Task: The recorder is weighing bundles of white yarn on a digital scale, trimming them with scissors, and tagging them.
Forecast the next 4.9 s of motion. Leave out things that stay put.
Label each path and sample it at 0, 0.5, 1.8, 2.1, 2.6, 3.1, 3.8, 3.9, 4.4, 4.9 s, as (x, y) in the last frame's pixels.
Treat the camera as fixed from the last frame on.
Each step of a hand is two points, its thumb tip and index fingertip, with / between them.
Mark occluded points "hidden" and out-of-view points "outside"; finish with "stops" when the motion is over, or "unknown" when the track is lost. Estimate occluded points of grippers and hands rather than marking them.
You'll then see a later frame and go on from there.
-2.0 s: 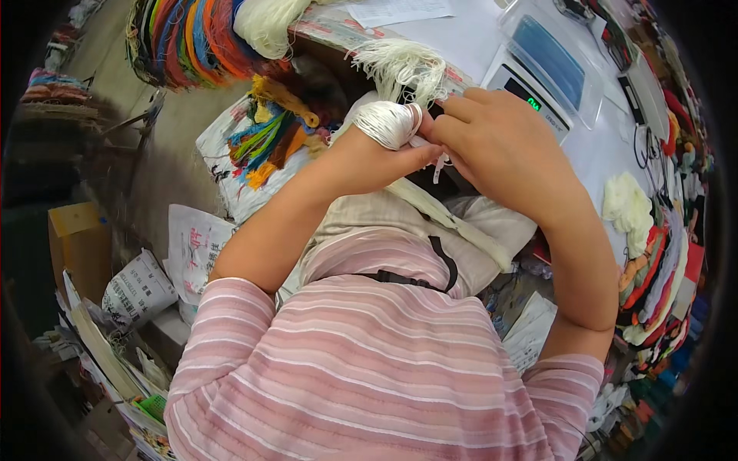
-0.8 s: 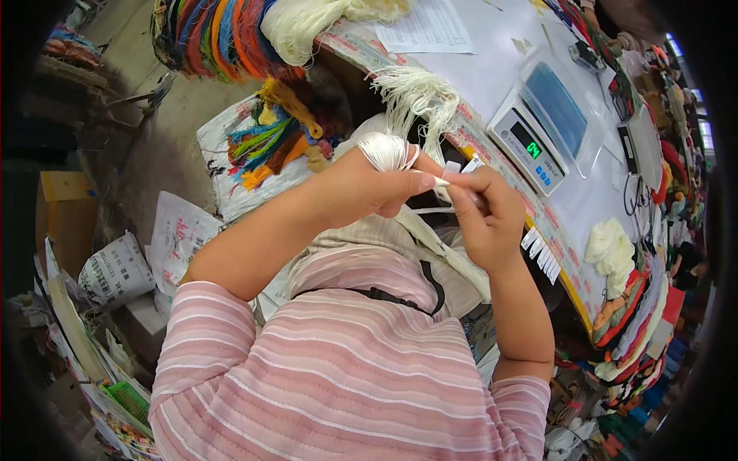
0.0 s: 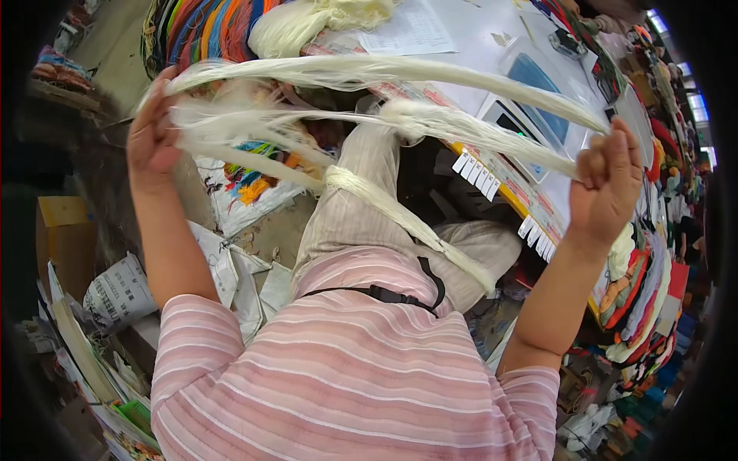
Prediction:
long white yarn bundle: (386, 86) (380, 233) (122, 109) (289, 116) (455, 44) (602, 31) (543, 103) (543, 103) (543, 103) (552, 106)
left hand: (158, 91)/(174, 71) (143, 100)/(152, 91) (100, 81)/(110, 67) (234, 57)/(268, 29) (276, 96)/(321, 96) (311, 148)/(335, 152) (355, 180)/(358, 160) (363, 191)/(368, 166) (356, 197)/(356, 186) (362, 166)/(366, 155)
right hand: (618, 139)/(613, 116) (593, 322)/(590, 316) (369, 180)/(367, 141) (262, 115)/(266, 107) unknown

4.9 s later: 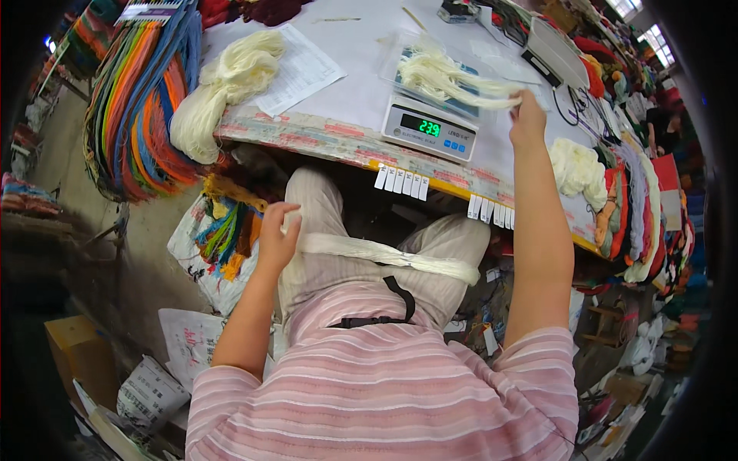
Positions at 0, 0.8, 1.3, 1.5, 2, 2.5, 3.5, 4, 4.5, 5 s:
long white yarn bundle: (450, 81) (232, 147) (232, 144) (237, 141) (247, 137) (280, 161) (337, 155) (328, 151) (328, 154) (318, 160)
white paper tag numbered 34: hidden hidden hidden hidden hidden hidden (425, 166) (345, 213) (336, 216) (335, 206)
left hand: (297, 219)/(297, 208) (187, 202)/(193, 145) (174, 208)/(190, 146) (177, 209)/(195, 145) (179, 221)/(205, 147) (175, 191)/(195, 149) (315, 186)/(317, 182) (342, 201)/(344, 200) (331, 205)/(322, 195) (321, 213)/(332, 199)
right hand: (513, 85)/(509, 92) (209, 186)/(216, 188) (202, 199)/(215, 198) (209, 191)/(214, 191) (221, 176)/(223, 180) (264, 168)/(266, 157) (427, 180)/(427, 186) (361, 194)/(354, 188) (340, 200)/(333, 176) (349, 223)/(342, 221)

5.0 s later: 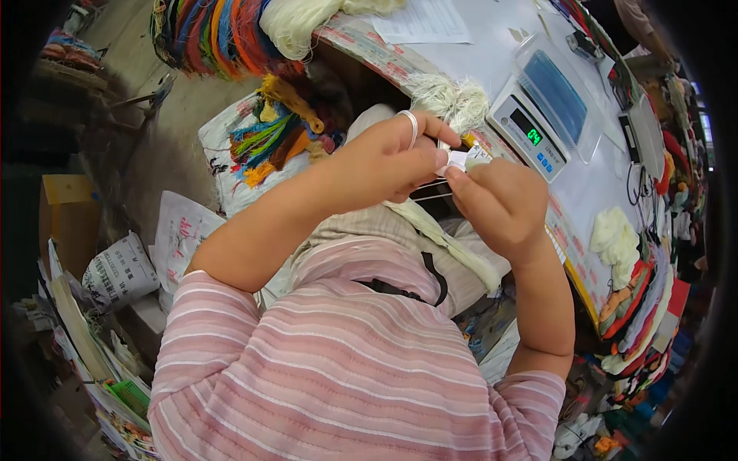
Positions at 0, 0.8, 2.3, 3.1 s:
long white yarn bundle: (450, 106) (445, 108) (406, 192) (403, 212)
white paper tag numbered 34: (457, 161) (427, 155) hidden hidden
left hand: (442, 161)/(454, 153) (411, 141)/(407, 163) (343, 150)/(354, 170) (295, 111)/(309, 116)
right hand: (459, 186)/(459, 180) (439, 181)/(438, 162) (497, 227)/(476, 164) (506, 298)/(514, 288)

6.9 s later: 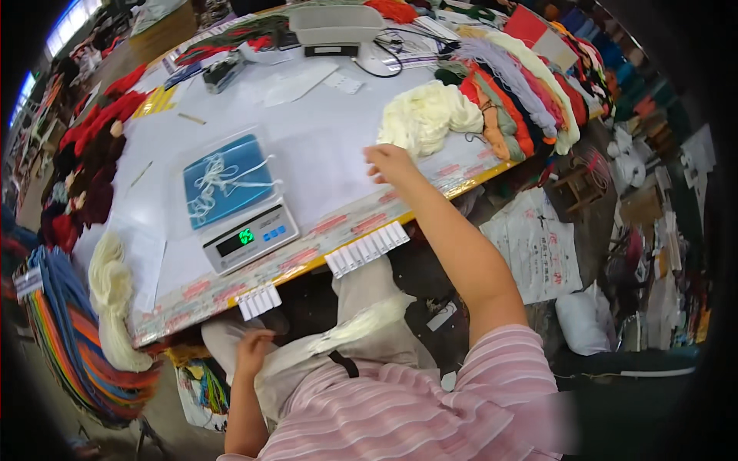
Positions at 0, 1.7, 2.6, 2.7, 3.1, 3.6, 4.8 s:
large cream yarn skein: (113, 302) (129, 288) (70, 268) (69, 283) (161, 309) (149, 219) (154, 327)
red and yellow handled scissors: hidden (501, 129) (143, 317) (66, 331) (70, 368) hidden (135, 392)
left hand: (263, 339)/(268, 335) (128, 298)/(112, 294) unknown
right hand: (364, 154)/(366, 155) (497, 131)/(496, 122) (158, 363)/(135, 299) (110, 393)/(77, 327) (106, 406)/(82, 375) unknown

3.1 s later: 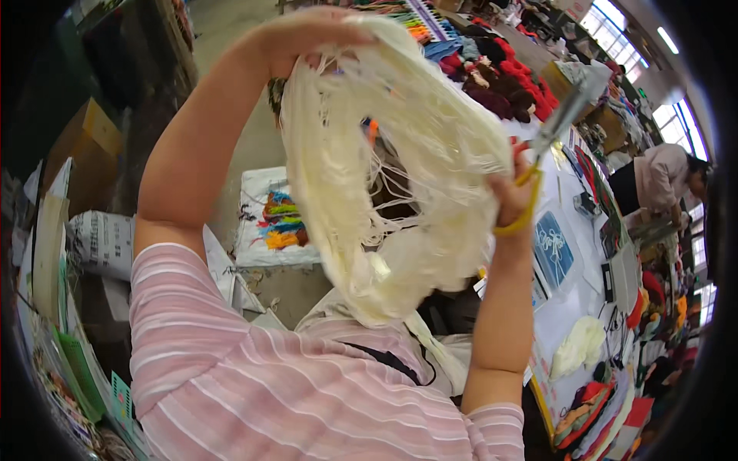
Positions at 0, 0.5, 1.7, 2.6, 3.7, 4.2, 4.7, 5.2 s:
large cream yarn skein: (392, 167) (454, 160) (432, 167) (418, 172) (377, 205) (410, 208) (409, 209) (435, 202)
red and yellow handled scissors: (537, 152) (597, 87) (476, 202) (524, 141) (451, 290) (422, 268) (426, 264) (478, 211)
left hand: (373, 41)/(383, 47) (379, 190)/(396, 181) (444, 49)/(501, 59) (363, 136)/(417, 155) (394, 174)/(403, 192) (415, 175)/(428, 205) (418, 182)/(432, 211) (419, 103)/(470, 138)
right hand: (488, 171)/(491, 137) (560, 109)/(548, 80) (447, 214)/(443, 195) (527, 124)/(473, 100) (459, 320)/(421, 292) (422, 291)/(394, 282) (422, 277)/(398, 274) (425, 217)/(459, 193)

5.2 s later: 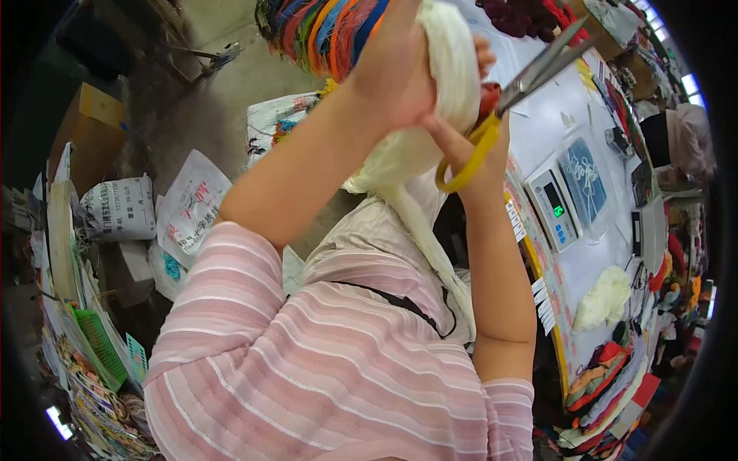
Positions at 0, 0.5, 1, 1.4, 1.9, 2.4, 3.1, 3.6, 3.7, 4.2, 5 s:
large cream yarn skein: (438, 98) (440, 59) (383, 108) (315, 105) (339, 93) (408, 95) (425, 128) (404, 133) (398, 131) (393, 138) (470, 56)
red and yellow handled scissors: (498, 113) hidden (520, 40) (416, 170) (374, 169) (415, 145) (435, 162) (417, 162) (416, 164) (460, 142) hidden
left hand: outside/(477, 18) (375, 57)/(459, 102) (318, 145)/(363, 121) (334, 59)/(323, 65) (365, 83)/(351, 84) (400, 100)/(418, 53) (413, 133)/(426, 118) (384, 135)/(389, 119) (379, 130)/(385, 114) (380, 120)/(399, 98) (387, 45)/(474, 132)

